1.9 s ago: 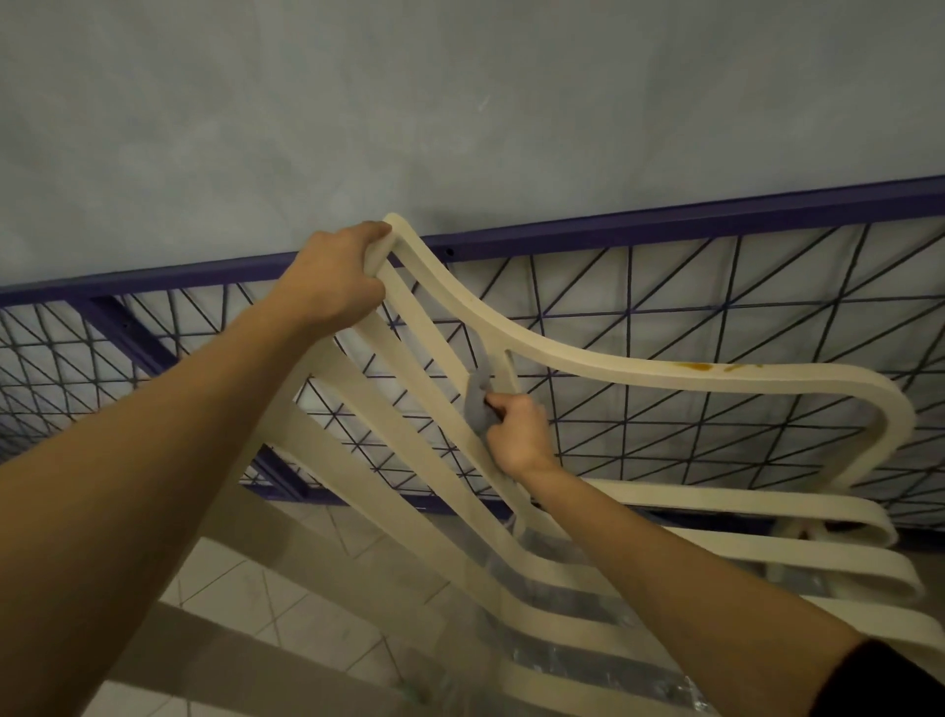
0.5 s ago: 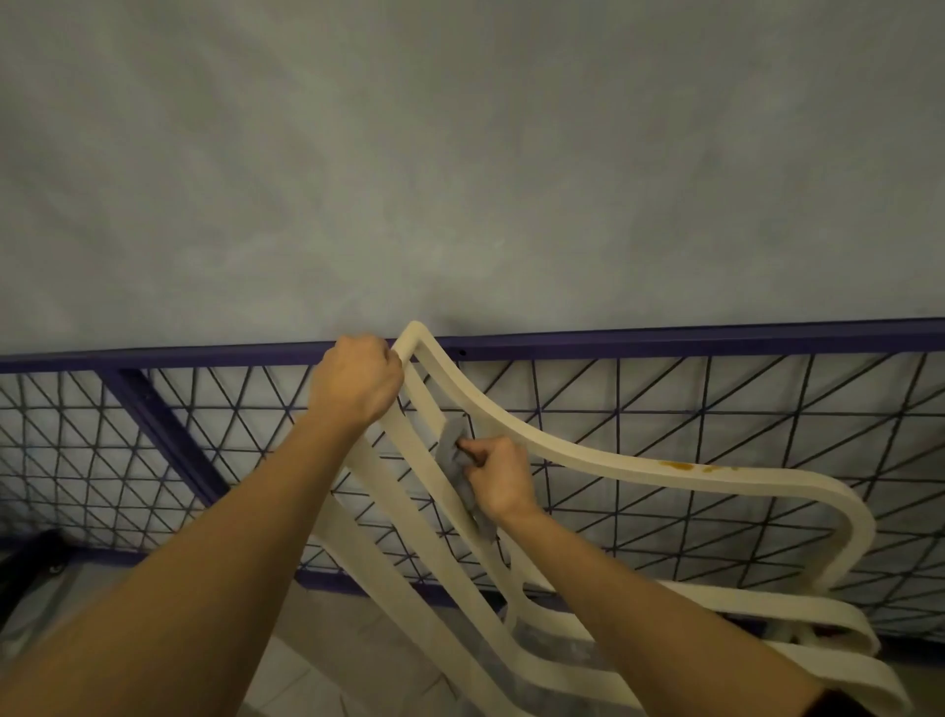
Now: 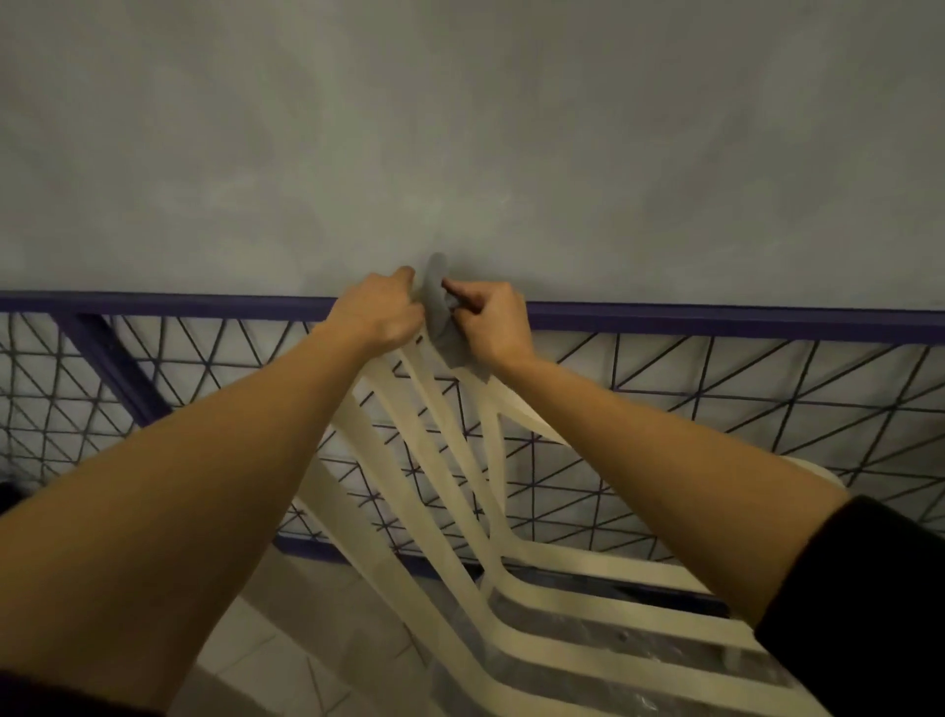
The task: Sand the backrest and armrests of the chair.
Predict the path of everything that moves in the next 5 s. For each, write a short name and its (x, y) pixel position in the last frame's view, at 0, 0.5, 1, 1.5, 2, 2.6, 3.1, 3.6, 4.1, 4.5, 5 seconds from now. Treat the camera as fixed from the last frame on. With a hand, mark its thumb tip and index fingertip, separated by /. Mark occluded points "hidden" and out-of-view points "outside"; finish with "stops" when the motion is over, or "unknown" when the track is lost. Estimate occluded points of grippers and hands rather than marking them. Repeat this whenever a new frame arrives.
gray sandpaper sheet: (442, 313) (454, 364) (464, 379) (473, 385) (528, 427) (548, 429) (541, 427) (605, 448) (546, 427) (594, 450) (642, 459)
left hand: (422, 299)/(407, 279) (413, 294)/(409, 265) (409, 299)/(410, 267) stops
right hand: (460, 309)/(441, 290) (462, 361)/(452, 344) (476, 375)/(465, 368) (485, 385)/(475, 377) (547, 429)/(529, 405) (559, 450)/(554, 419) (553, 454)/(538, 387) (600, 469)/(593, 409) (534, 466)/(538, 391) (591, 486)/(580, 411) (643, 497)/(628, 421)

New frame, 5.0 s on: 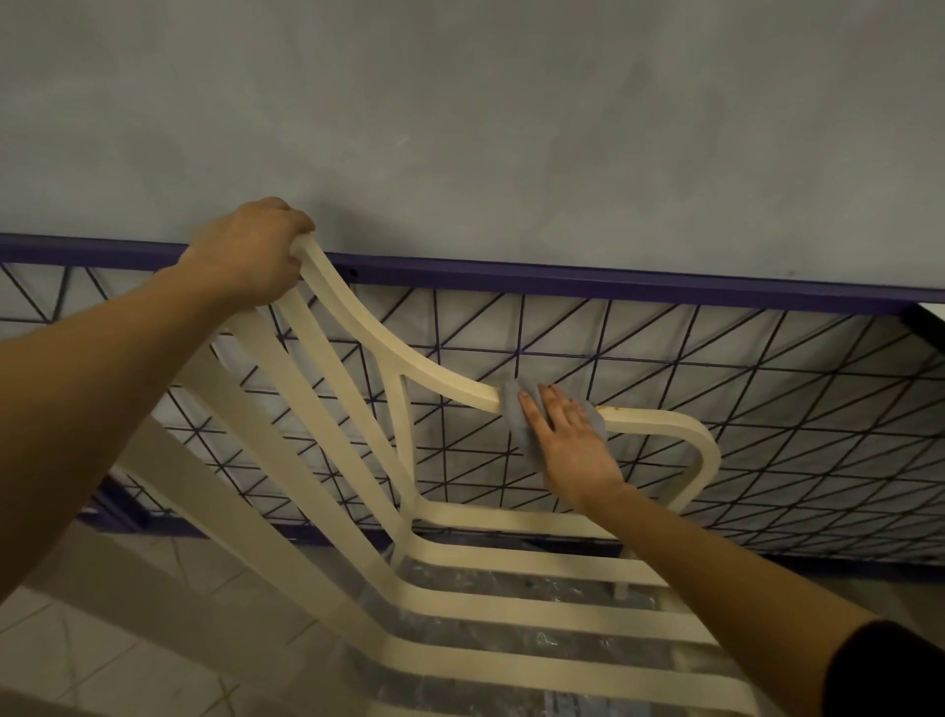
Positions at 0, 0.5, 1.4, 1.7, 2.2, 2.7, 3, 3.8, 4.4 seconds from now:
gray sandpaper sheet: (542, 418) (559, 418) (581, 429) (622, 430) (612, 432) (576, 422) (589, 422) (643, 409) (658, 413)
left hand: (291, 253)/(303, 212) (340, 296)/(367, 262) (505, 437)/(509, 376) (511, 434)/(517, 378) (599, 414)/(588, 394) (633, 423)/(603, 416) (646, 425)/(618, 415) (730, 452)/(703, 422) (727, 459)/(719, 440)
right hand: (542, 455)/(529, 382) (537, 448)/(543, 378) (587, 455)/(571, 397) (620, 447)/(609, 401) (665, 403)/(651, 382) (724, 432)/(704, 425) (729, 434)/(716, 423) (748, 445)/(725, 432) (731, 464)/(717, 449)

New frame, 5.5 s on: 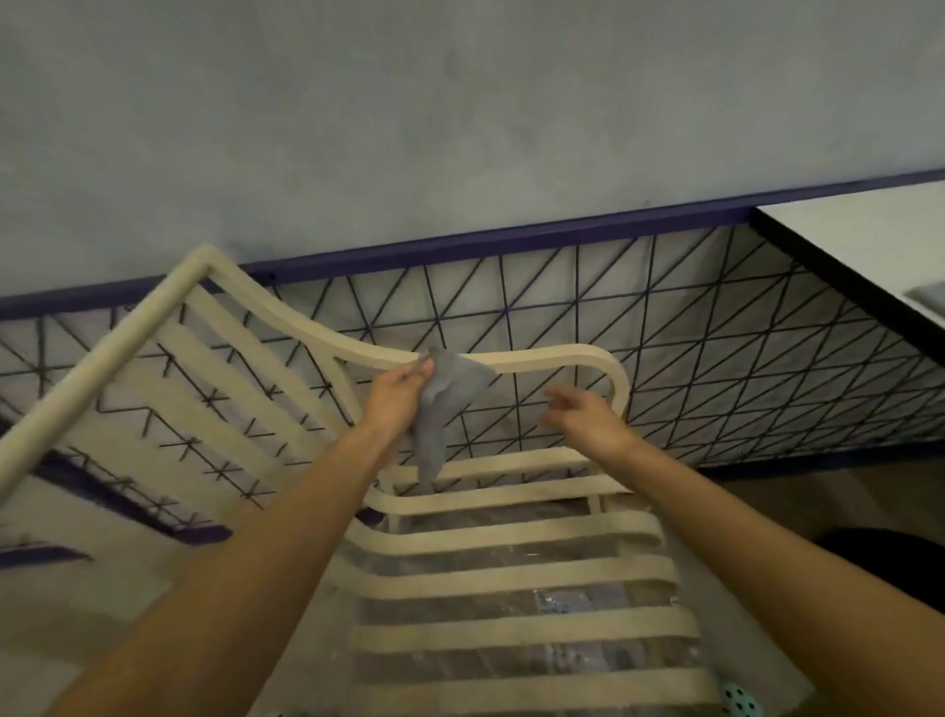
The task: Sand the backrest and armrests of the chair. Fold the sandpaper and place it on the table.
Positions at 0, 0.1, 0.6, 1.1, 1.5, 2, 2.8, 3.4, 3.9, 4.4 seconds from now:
gray sandpaper sheet: (444, 399) (461, 464) (523, 601) (520, 645) (491, 642) (503, 638) outside (547, 642) (571, 482) outside
left hand: (432, 359)/(445, 367) (438, 384)/(451, 390) (411, 485)/(485, 508) (462, 633)/(471, 565) (420, 612)/(441, 553) (379, 589)/(401, 560) (444, 668)/(433, 565) (513, 619)/(496, 553) (554, 482)/(543, 428) outside/(940, 271)
right hand: (536, 416)/(540, 390) (517, 441)/(521, 407) (524, 534)/(522, 539) (550, 592)/(548, 576) (537, 624)/(513, 568) (537, 586)/(540, 594) (585, 640)/(549, 625) (609, 617)/(576, 559) (653, 458)/(611, 457) outside

